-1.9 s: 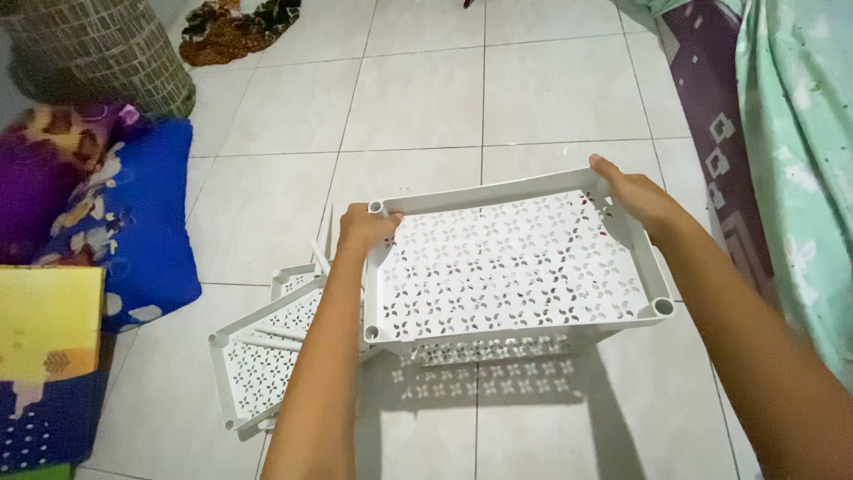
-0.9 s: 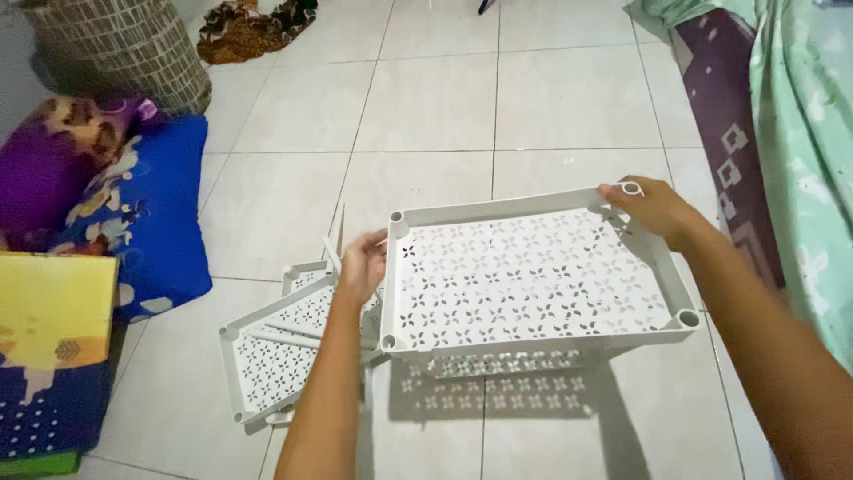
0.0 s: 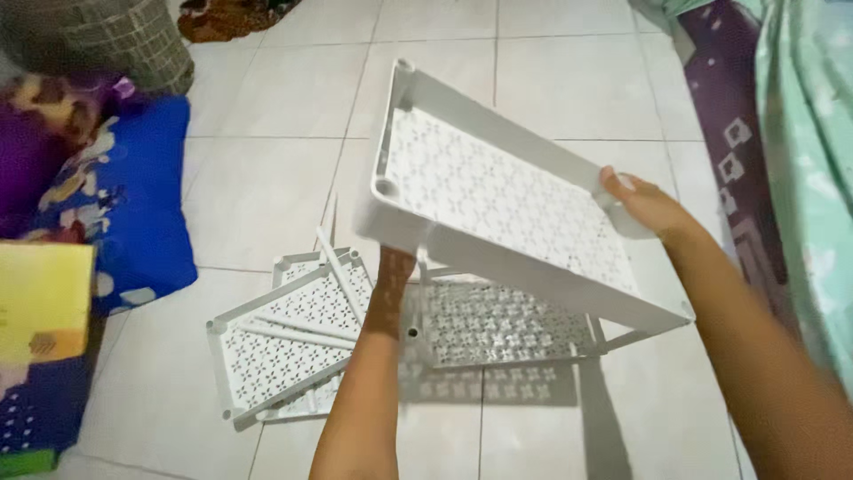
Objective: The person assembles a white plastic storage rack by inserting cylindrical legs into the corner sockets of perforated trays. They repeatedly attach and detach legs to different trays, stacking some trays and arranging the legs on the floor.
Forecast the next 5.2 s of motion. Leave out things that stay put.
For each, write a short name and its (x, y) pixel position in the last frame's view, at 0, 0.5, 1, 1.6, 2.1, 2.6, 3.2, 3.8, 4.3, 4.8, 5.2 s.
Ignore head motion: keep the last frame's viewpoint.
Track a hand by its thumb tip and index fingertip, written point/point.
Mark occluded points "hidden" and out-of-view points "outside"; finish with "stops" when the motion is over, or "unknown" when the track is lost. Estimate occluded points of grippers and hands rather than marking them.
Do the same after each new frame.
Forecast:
white perforated plastic tray: (513, 213) (507, 223) (442, 212) (265, 246) (267, 312) (292, 338) (263, 326) stops
white perforated tray with legs: (507, 324) (507, 324) (507, 324) (507, 324) (507, 324) (507, 324) (507, 324) (563, 281) (577, 260) (544, 230) (551, 222)
white cylindrical plastic leg: hidden hidden hidden hidden (414, 247) (414, 247) (414, 247) (414, 247) (508, 184) (476, 193) (484, 187)
white cylindrical plastic leg: (418, 341) (418, 341) (418, 341) (418, 341) (418, 341) (418, 341) (418, 341) (482, 295) (510, 275) (522, 270) (531, 269)
left hand: (395, 201)/(414, 215) (320, 192)/(378, 197) (322, 222)/(316, 196) (129, 317)/(109, 289) (152, 388)/(128, 364) (190, 394)/(169, 378) (370, 310)/(387, 274) (456, 321)/(464, 312) (505, 309)/(503, 290) (510, 307)/(510, 282) (521, 299)/(517, 280)
right hand: (602, 172)/(601, 189) (610, 157)/(609, 174) (559, 217)/(568, 167) (386, 226)/(370, 191) (365, 277)/(351, 246) (370, 305)/(370, 275) (454, 259)/(437, 257) (464, 318)/(465, 305) (477, 266)/(495, 296) (492, 269)/(511, 289) (501, 268)/(509, 296)

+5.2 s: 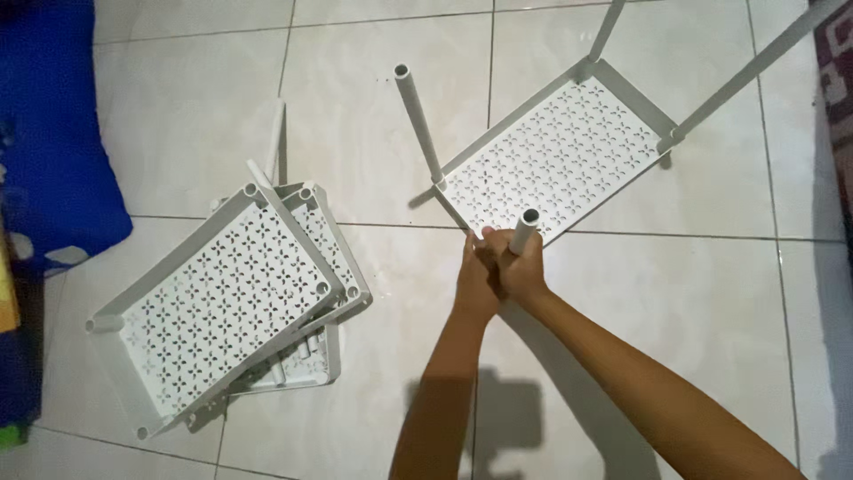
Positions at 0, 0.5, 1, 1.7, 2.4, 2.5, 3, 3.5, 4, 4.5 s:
white perforated tray with legs: (553, 160) (535, 153) (543, 149) (521, 161) (549, 161) (544, 163) (560, 179) (579, 188) (574, 182) (568, 179)
white cylindrical plastic leg: (418, 123) (416, 141) (428, 138) (430, 154) (444, 136) (435, 142) (450, 154) (464, 148) (455, 147) (448, 147)
white cylindrical plastic leg: (521, 236) (538, 230) (547, 218) (559, 212) (535, 234) (528, 238) (522, 254) (523, 252) (520, 250) (521, 241)
left hand: (517, 263)/(512, 238) (524, 266)/(525, 251) (526, 266)/(520, 249) (525, 263)/(525, 250) (525, 262)/(515, 236) (526, 266)/(516, 242) (517, 269)/(512, 272) (515, 284)/(520, 265) stops
right hand: (487, 227)/(500, 262) (495, 241)/(517, 262) (527, 195)/(522, 232) (504, 218)/(529, 247) (513, 210)/(512, 250) (504, 215)/(501, 252) (486, 271)/(517, 274) (492, 242)/(502, 274) (491, 237)/(495, 269) (494, 238)/(510, 261)

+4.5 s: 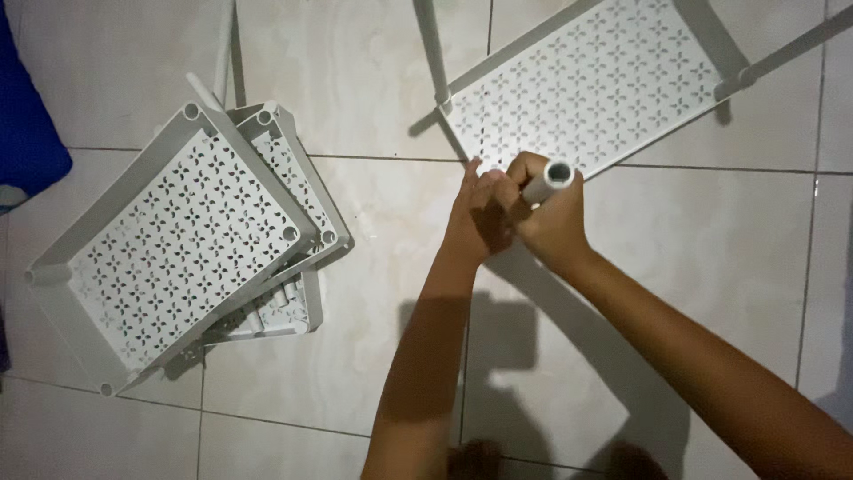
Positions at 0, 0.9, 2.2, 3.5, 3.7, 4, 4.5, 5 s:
white perforated tray with legs: (589, 88) (590, 115) (562, 114) (577, 168) (583, 155) (553, 71) outside (515, 29)
white cylindrical plastic leg: (431, 47) (420, 53) (391, 71) (416, 186) (467, 154) (479, 224) (497, 239) (491, 273)
white cylindrical plastic leg: (538, 189) (518, 226) (513, 231) (577, 327) (612, 334) (569, 317) (462, 276) hidden
left hand: (514, 214)/(519, 195) (530, 227)/(526, 213) (528, 245)/(518, 208) (456, 201)/(449, 190) (450, 182)/(443, 175) (387, 67)/(395, 56) (386, 32)/outside (395, 155)/(387, 53)
right hand: (496, 175)/(516, 204) (463, 237)/(522, 241) (502, 279)/(498, 256) (384, 203)/(401, 220) (398, 174)/(421, 202) (391, 173)/(395, 129) (399, 82)/(397, 146) (387, 153)/(400, 194)

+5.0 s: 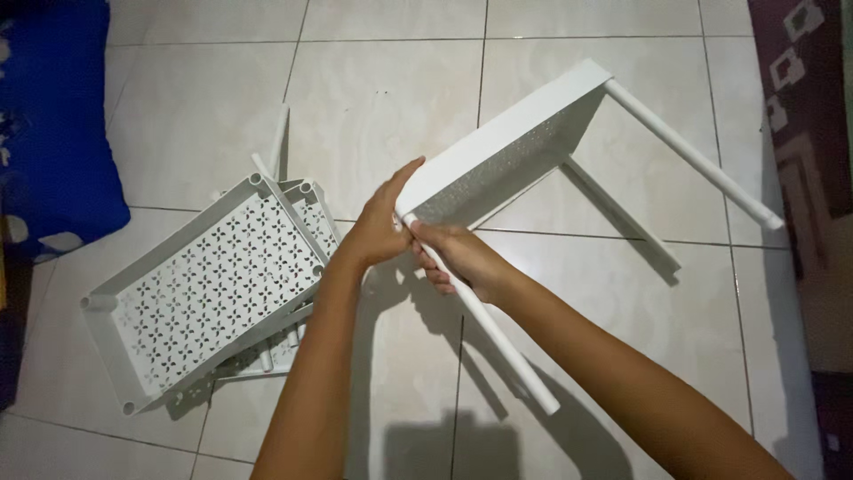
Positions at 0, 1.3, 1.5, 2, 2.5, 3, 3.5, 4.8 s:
white perforated tray with legs: (507, 153) (527, 151) (536, 151) (538, 154) (494, 170) (524, 170) (523, 161) (525, 148)
white cylindrical plastic leg: (482, 316) (453, 314) (460, 322) (466, 311) (478, 364) (460, 295) (499, 281) (731, 288)
white cylindrical plastic leg: hidden hidden hidden hidden (476, 397) (423, 309) (432, 312) (470, 314)
left hand: (416, 226)/(420, 159) (436, 180)/(448, 146) (440, 180)/(449, 147) (456, 181)/(462, 143) (422, 176)/(428, 151) (426, 184)/(431, 154) (436, 202)/(437, 162) (435, 197)/(429, 201)
right hand: (415, 221)/(420, 250) (408, 220)/(419, 244) (402, 219)/(412, 239) (420, 224)/(433, 252) (420, 281)/(436, 308) (448, 215)/(452, 235) (473, 237)/(482, 242) (445, 245)/(443, 267)

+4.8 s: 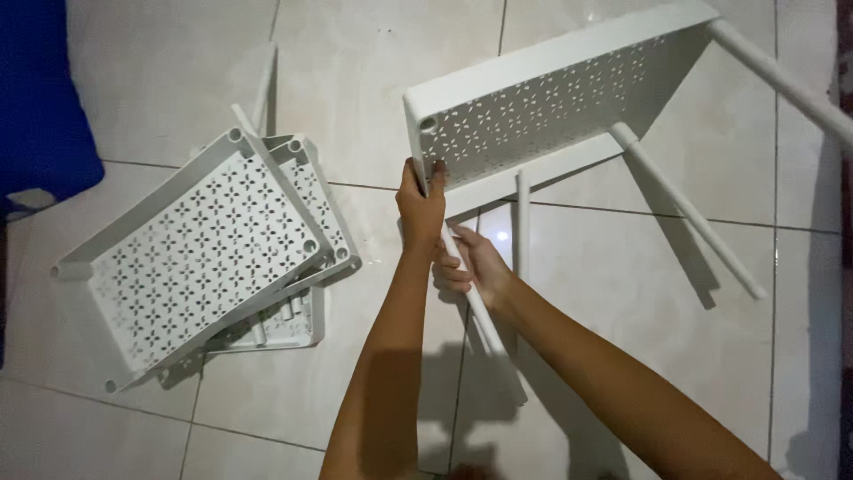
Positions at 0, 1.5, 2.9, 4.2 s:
white perforated tray with legs: (546, 113) (546, 156) (528, 123) (540, 117)
white cylindrical plastic leg: (473, 300) (472, 323) (494, 316) (510, 269)
left hand: (439, 166)/(431, 170) (444, 186)/(441, 177) (437, 178)/(429, 173) (469, 167)/(458, 174)
right hand: (449, 223)/(446, 248) (456, 233)/(453, 269) (454, 239)/(458, 260) (492, 246)/(506, 263)

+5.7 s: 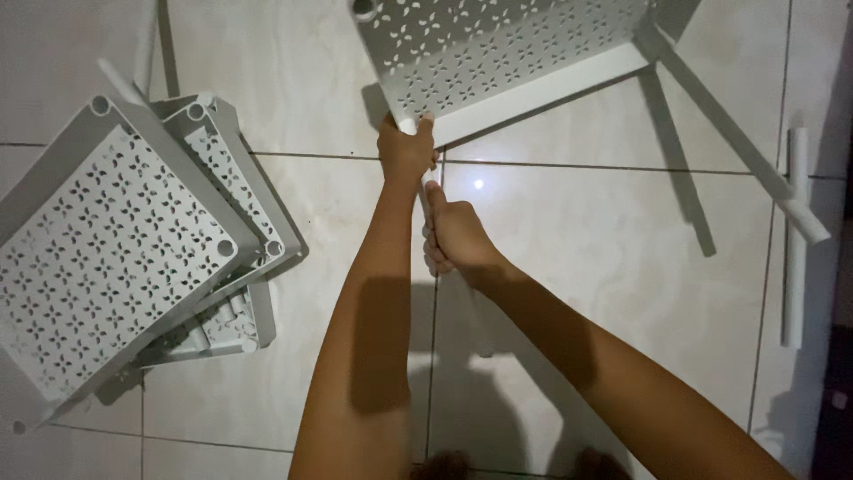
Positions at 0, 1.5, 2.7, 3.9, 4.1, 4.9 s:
white perforated tray with legs: (513, 53) (496, 49) (522, 9) outside outside outside
white cylindrical plastic leg: (453, 260) (462, 235) (448, 257) (453, 239) stops
left hand: (429, 112)/(413, 113) (415, 124)/(414, 124) (415, 108)/(388, 118) (422, 102)/(431, 132) (419, 100)/(423, 130) (424, 96)/(427, 114)
right hand: (430, 178)/(437, 224) (422, 185)/(440, 231) (420, 170)/(414, 200) (429, 146)/(423, 186) stops

